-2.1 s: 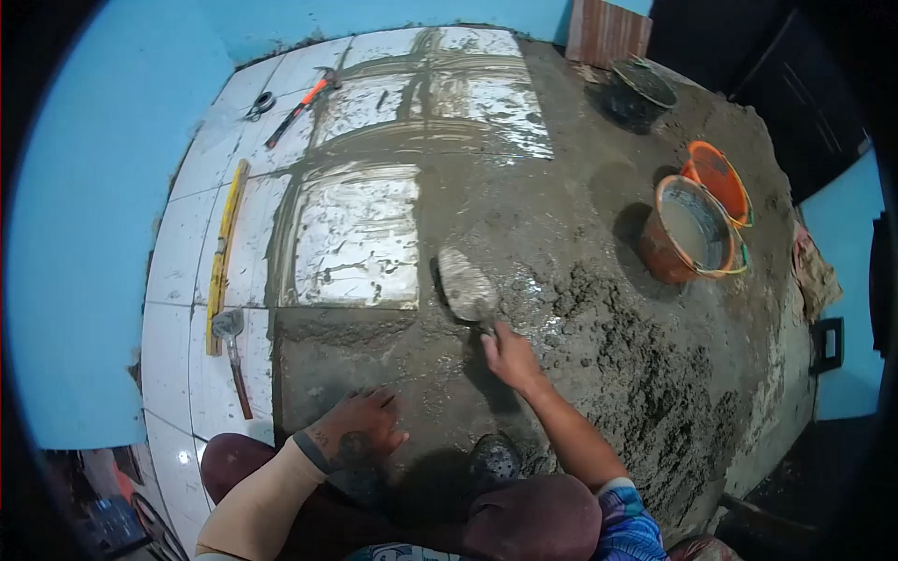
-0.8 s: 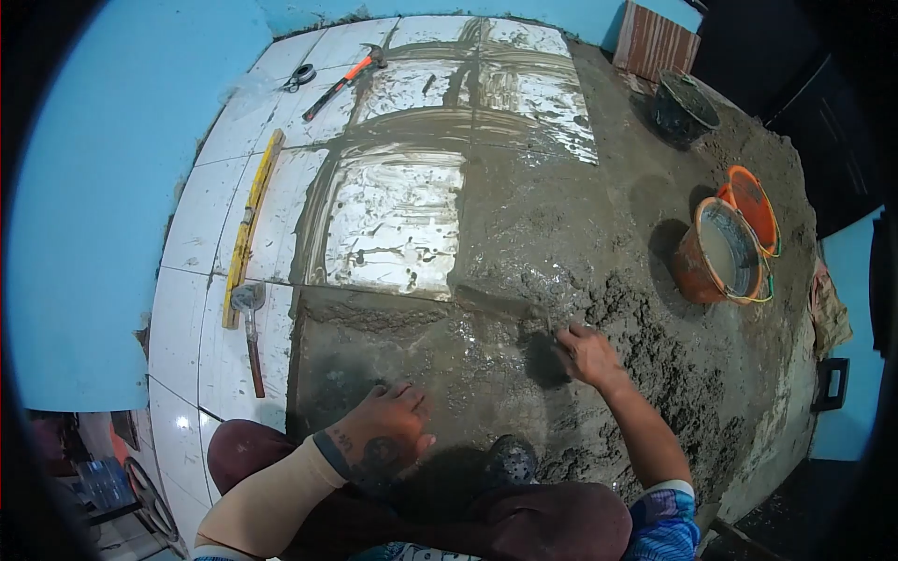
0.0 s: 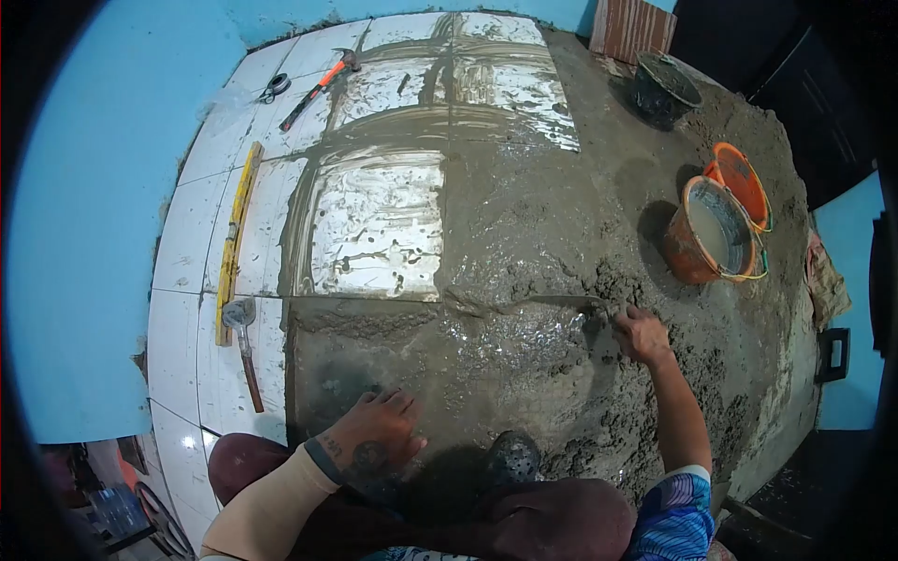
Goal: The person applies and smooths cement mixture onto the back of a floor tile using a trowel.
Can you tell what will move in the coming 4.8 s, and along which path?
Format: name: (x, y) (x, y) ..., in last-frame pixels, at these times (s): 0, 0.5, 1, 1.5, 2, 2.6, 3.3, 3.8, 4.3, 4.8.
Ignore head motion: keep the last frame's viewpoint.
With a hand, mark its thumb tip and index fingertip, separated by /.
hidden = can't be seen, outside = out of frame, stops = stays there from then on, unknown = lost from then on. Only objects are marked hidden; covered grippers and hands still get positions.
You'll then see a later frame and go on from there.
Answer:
metal cement trowel: (578, 303) (604, 299) (642, 318) (657, 386) (635, 294) (662, 290) (642, 278) (656, 265) (618, 256) (641, 294)
left hand: (417, 445)/(413, 410) (412, 444)/(408, 407) (409, 440)/(407, 401) (418, 433)/(419, 392) (411, 440)/(408, 397) (407, 443)/(401, 406) (411, 439)/(408, 399) (413, 440)/(411, 400) (421, 431)/(418, 391) (408, 437)/(403, 395)
right hand: (621, 335)/(623, 325) (642, 329)/(633, 316) (661, 343)/(668, 332) (642, 415)/(650, 413) (625, 314)/(634, 315) (640, 333)/(652, 328) (623, 308)/(633, 304) (643, 302)/(653, 292) (623, 294)/(633, 277) (619, 335)/(632, 323)

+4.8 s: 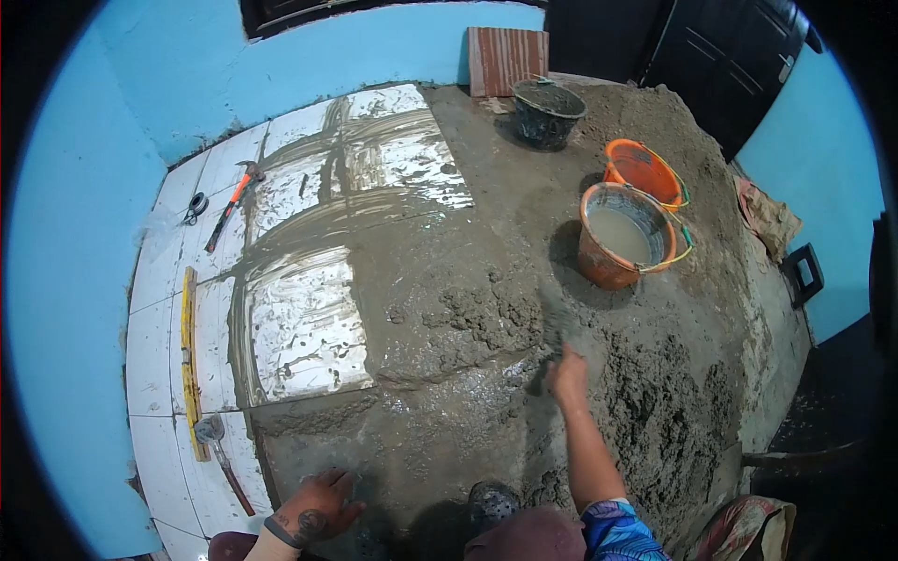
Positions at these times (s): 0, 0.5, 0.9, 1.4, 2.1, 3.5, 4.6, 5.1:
metal cement trowel: (563, 321) (542, 304) (493, 309) (491, 309) (499, 306) (458, 309) (406, 302) (482, 280)
left hand: (363, 509)/(352, 475) (359, 513)/(347, 479) (367, 512)/(355, 480) (368, 515)/(354, 481) (374, 508)/(359, 474) (371, 507)/(362, 474) (381, 511)/(373, 478) (378, 507)/(368, 478)
right hand: (552, 366)/(563, 350) (544, 328)/(543, 329) (496, 330)/(503, 329) (499, 337)/(506, 331) (500, 337)/(511, 334) (472, 342)/(477, 335) (422, 327)/(427, 322) (486, 308)/(496, 301)

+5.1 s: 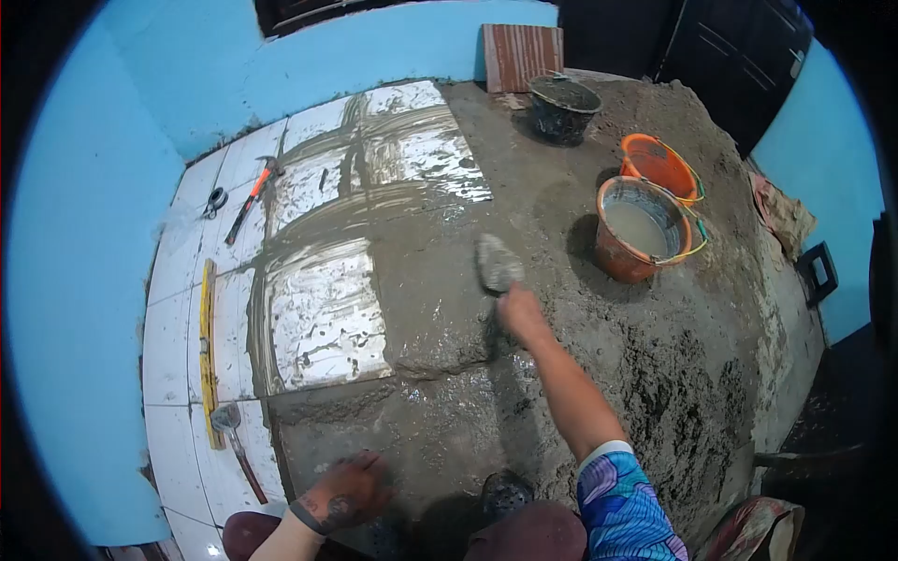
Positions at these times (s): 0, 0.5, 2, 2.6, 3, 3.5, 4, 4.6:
metal cement trowel: (501, 271) (484, 250) (462, 314) (497, 318) (479, 290) (504, 260) (525, 261) (500, 279)
left hand: (393, 493)/(383, 463) (379, 492)/(369, 461) (377, 498)/(371, 463) (376, 500)/(367, 471) (382, 495)/(373, 467) (367, 497)/(360, 463) (364, 496)/(354, 464) (375, 495)/(369, 465)
right hand: (504, 298)/(514, 291) (488, 267)/(488, 267) (478, 342)/(486, 336) (510, 352)/(517, 343) (493, 322)/(497, 313) (507, 287)/(515, 283) (531, 281)/(530, 282) (509, 307)/(515, 304)

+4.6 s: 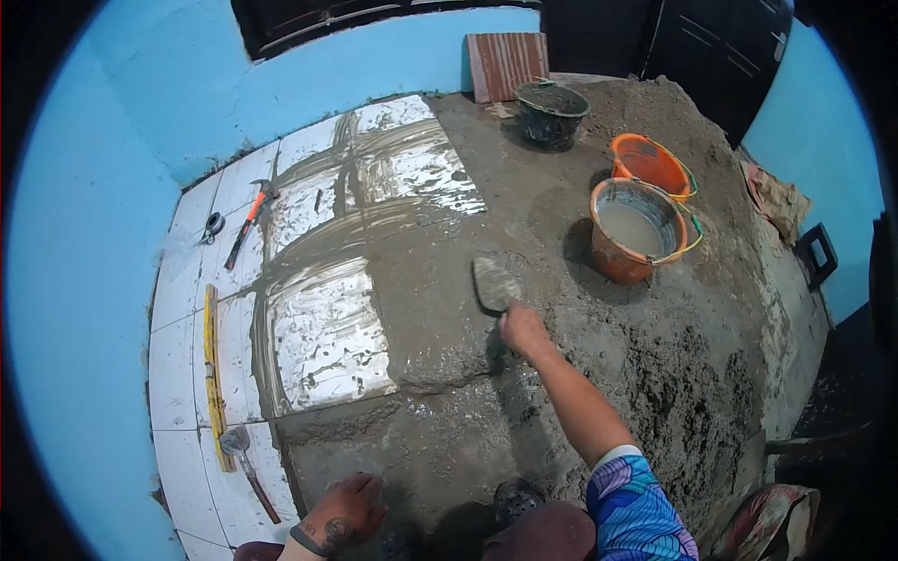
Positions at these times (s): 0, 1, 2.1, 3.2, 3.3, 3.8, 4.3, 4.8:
metal cement trowel: (498, 290) (510, 268) (402, 265) (440, 267) (434, 280) (533, 326) (450, 370) (523, 350)
left hand: (386, 510)/(379, 481) (394, 503)/(386, 472) (410, 490)/(406, 462) (407, 494)/(402, 466) (402, 495)/(397, 465) (386, 505)/(382, 478) (385, 514)/(380, 483) (382, 513)/(376, 486)
right hand: (509, 318)/(515, 313) (508, 284)/(516, 285) (408, 289)/(414, 283) (449, 290)/(454, 285) (444, 306)/(453, 299) (542, 355)/(550, 348) (471, 400)/(475, 389) (532, 386)/(540, 380)

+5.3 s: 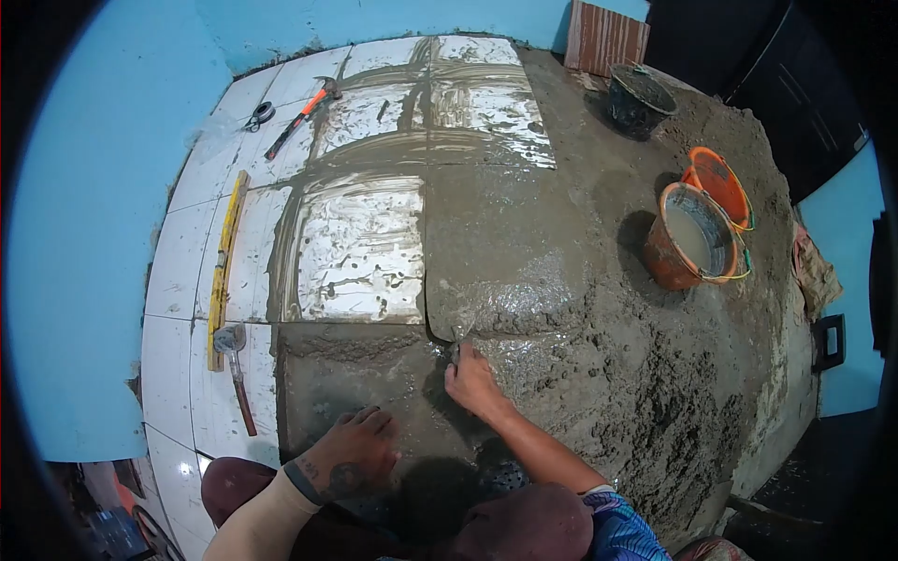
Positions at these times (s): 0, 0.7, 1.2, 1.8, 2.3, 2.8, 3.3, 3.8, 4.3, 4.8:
metal cement trowel: (450, 317) (446, 309) (488, 300) (545, 310) (461, 260) (449, 266) (517, 257) (453, 231) (445, 218) (537, 228)
left hand: (394, 457)/(394, 430) (397, 460)/(396, 429) (387, 457)/(388, 427) (381, 458)/(380, 422) (407, 451)/(406, 415) (431, 448)/(430, 416) (410, 450)/(413, 415) (416, 446)/(420, 414) (416, 443)/(423, 411) (415, 392)/(412, 353)
right hand: (450, 368)/(464, 352) (439, 350)/(454, 337) (481, 343)/(493, 334) (539, 350)/(548, 342) (458, 298)/(468, 290) (442, 302)/(455, 294) (508, 288)/(520, 283) (445, 262)/(458, 256) (436, 248)/(447, 241) (528, 253)/(540, 253)

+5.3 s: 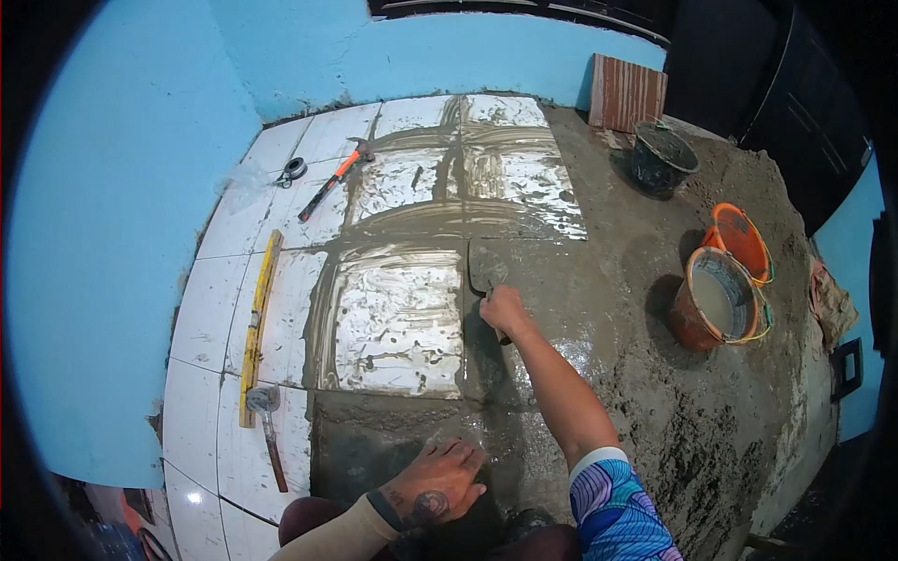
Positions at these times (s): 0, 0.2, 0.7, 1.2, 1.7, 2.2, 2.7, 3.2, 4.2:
metal cement trowel: (488, 273) (485, 276) (549, 277) (590, 281) (577, 277) (548, 272) (578, 280) (560, 282) (599, 279)
left hand: (482, 490)/(478, 454) (488, 493)/(482, 458) (479, 497)/(478, 459) (492, 505)/(492, 467) (482, 505)/(482, 466) (488, 504)/(489, 467) (486, 506)/(487, 468) (488, 508)/(486, 473) (478, 506)/(481, 470)
right hand: (484, 300)/(495, 301) (481, 303)/(491, 302) (543, 299)/(552, 300) (586, 305)/(593, 305) (575, 299)/(580, 300) (545, 299)/(554, 298) (574, 303)/(581, 301) (560, 304)/(566, 300) (595, 296)/(600, 296)

